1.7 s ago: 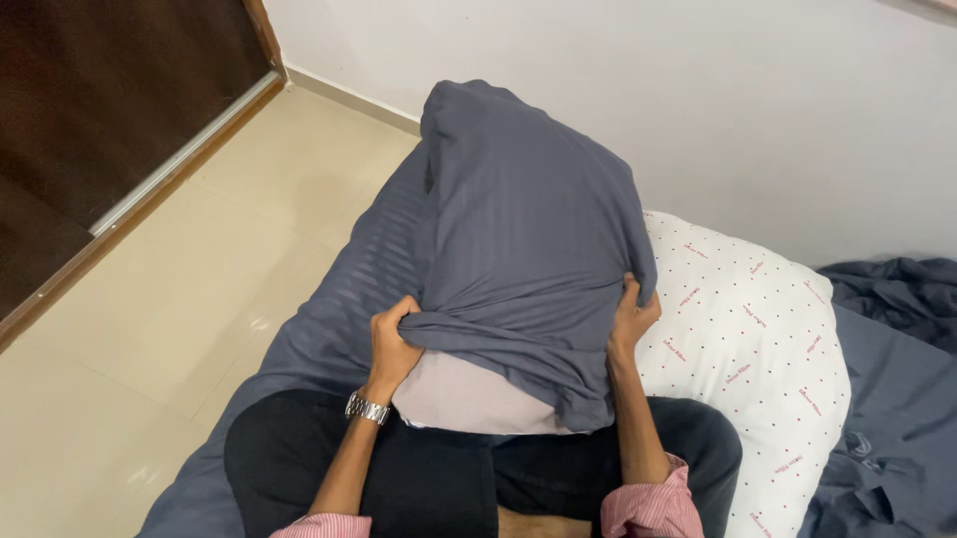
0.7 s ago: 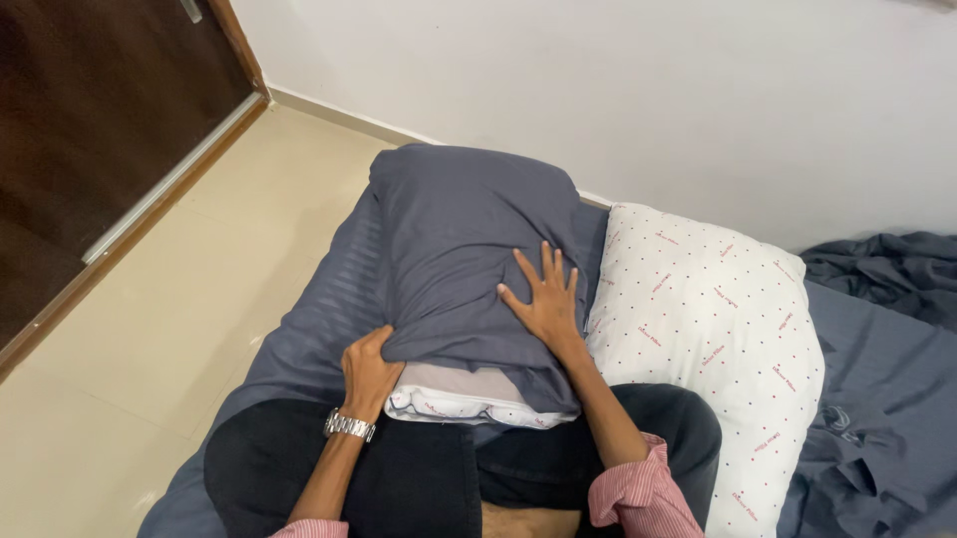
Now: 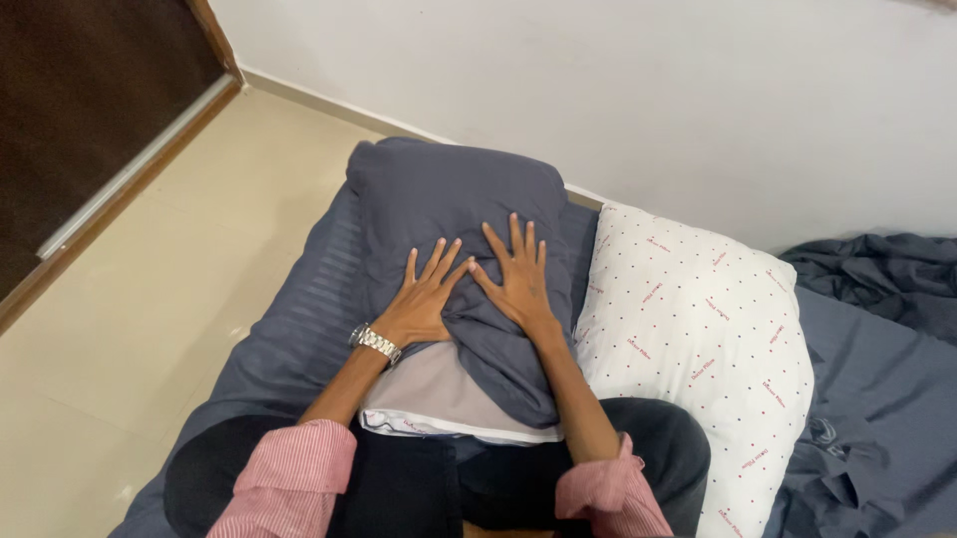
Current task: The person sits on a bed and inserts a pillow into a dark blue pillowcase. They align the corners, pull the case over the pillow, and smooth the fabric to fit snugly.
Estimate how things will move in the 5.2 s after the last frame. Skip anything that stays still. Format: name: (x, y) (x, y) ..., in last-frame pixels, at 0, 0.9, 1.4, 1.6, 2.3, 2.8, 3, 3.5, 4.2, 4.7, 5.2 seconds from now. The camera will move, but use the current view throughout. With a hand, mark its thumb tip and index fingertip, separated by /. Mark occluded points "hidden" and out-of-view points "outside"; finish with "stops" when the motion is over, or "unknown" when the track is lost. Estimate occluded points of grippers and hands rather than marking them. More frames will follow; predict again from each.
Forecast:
dark blue pillowcase: (461, 262) (455, 291) (445, 304) (449, 306) (457, 282) (453, 273) (458, 315) (460, 279) (460, 276) (462, 269) (457, 259)
pillow with pale pink cover: (441, 396) (419, 430) (407, 487) (407, 478) (421, 421) (434, 412) (428, 444) (462, 433) (451, 427) (459, 422) (452, 410)
left hand: (462, 339)/(470, 258) (435, 244)/(430, 202) (439, 236)/(421, 193) (440, 256)/(424, 217) (457, 318)/(425, 263) (450, 317)/(419, 263) (435, 395)/(419, 328) (467, 377)/(460, 341) (453, 391)/(445, 365) (370, 369)/(373, 342) (358, 371)/(346, 338)
right hand: (472, 276)/(491, 229) (470, 222)/(488, 180) (457, 229)/(471, 184) (459, 247)/(472, 207) (465, 302)/(485, 256) (467, 290)/(485, 248) (476, 360)/(487, 313) (494, 379)/(487, 346) (483, 388)/(476, 360) (553, 377)/(543, 341) (533, 327)/(517, 288)

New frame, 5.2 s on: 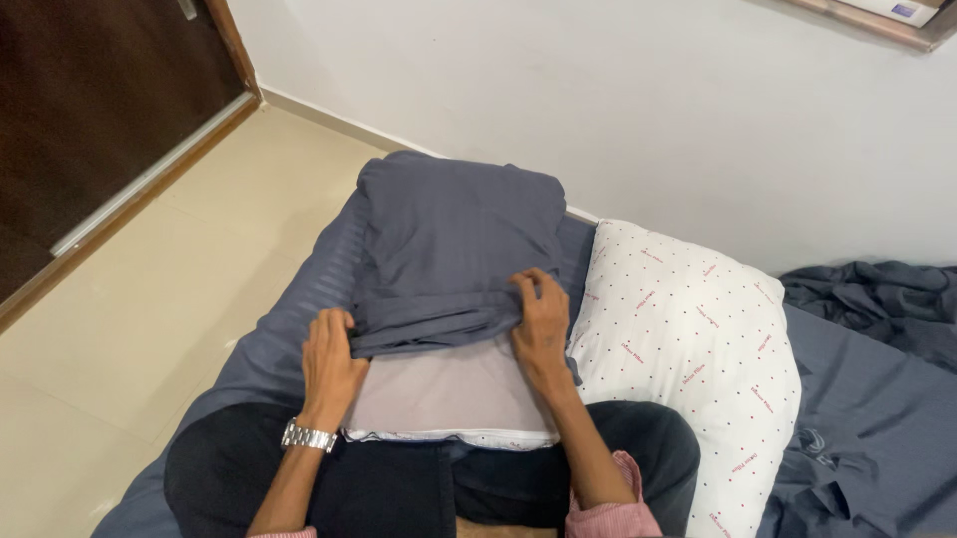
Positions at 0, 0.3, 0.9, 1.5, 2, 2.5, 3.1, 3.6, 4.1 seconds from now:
dark blue pillowcase: (459, 257) (460, 265) (451, 198) (453, 221) (439, 224) (435, 217) (446, 209) (452, 214) (445, 219)
pillow with pale pink cover: (449, 396) (450, 403) (456, 289) (446, 351) (430, 351) (437, 342) (441, 331) (453, 339) (427, 343)
left hand: (362, 358)/(354, 326) (349, 371)/(334, 345) (326, 224)/(331, 228) (352, 320)/(351, 294) (315, 290)/(337, 279) (323, 290)/(329, 309) (345, 294)/(360, 292) (353, 306)/(362, 303) (357, 320)/(361, 314)
right hand: (526, 323)/(512, 285) (558, 370)/(562, 329) (578, 257)/(578, 232) (562, 331)/(558, 307) (527, 344)/(533, 304) (549, 308)/(547, 288) (566, 293)/(551, 291) (559, 297)/(550, 291) (534, 327)/(539, 318)

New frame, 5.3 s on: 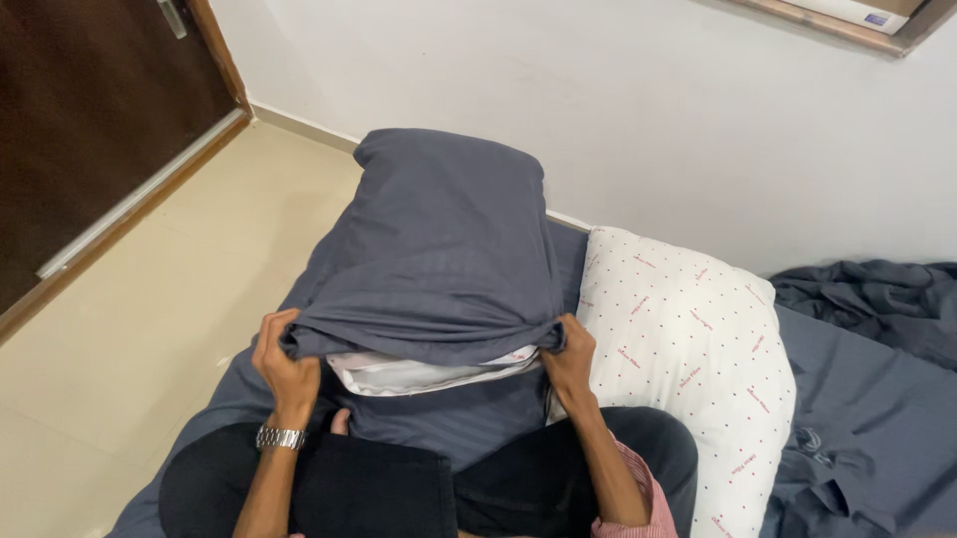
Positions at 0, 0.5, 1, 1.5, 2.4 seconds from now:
dark blue pillowcase: (438, 251) (444, 278) (456, 265) (446, 251) (451, 268)
pillow with pale pink cover: (426, 374) (445, 386) (462, 397) (443, 384) (391, 396)
left hand: (309, 330)/(301, 316) (374, 421)/(381, 387) (402, 394)/(414, 365) (346, 354)/(342, 351) (341, 366)/(345, 353)
right hand: (544, 341)/(549, 330) (530, 398)/(519, 359) (560, 354)/(559, 337) (563, 355)/(553, 329) (517, 426)/(499, 403)

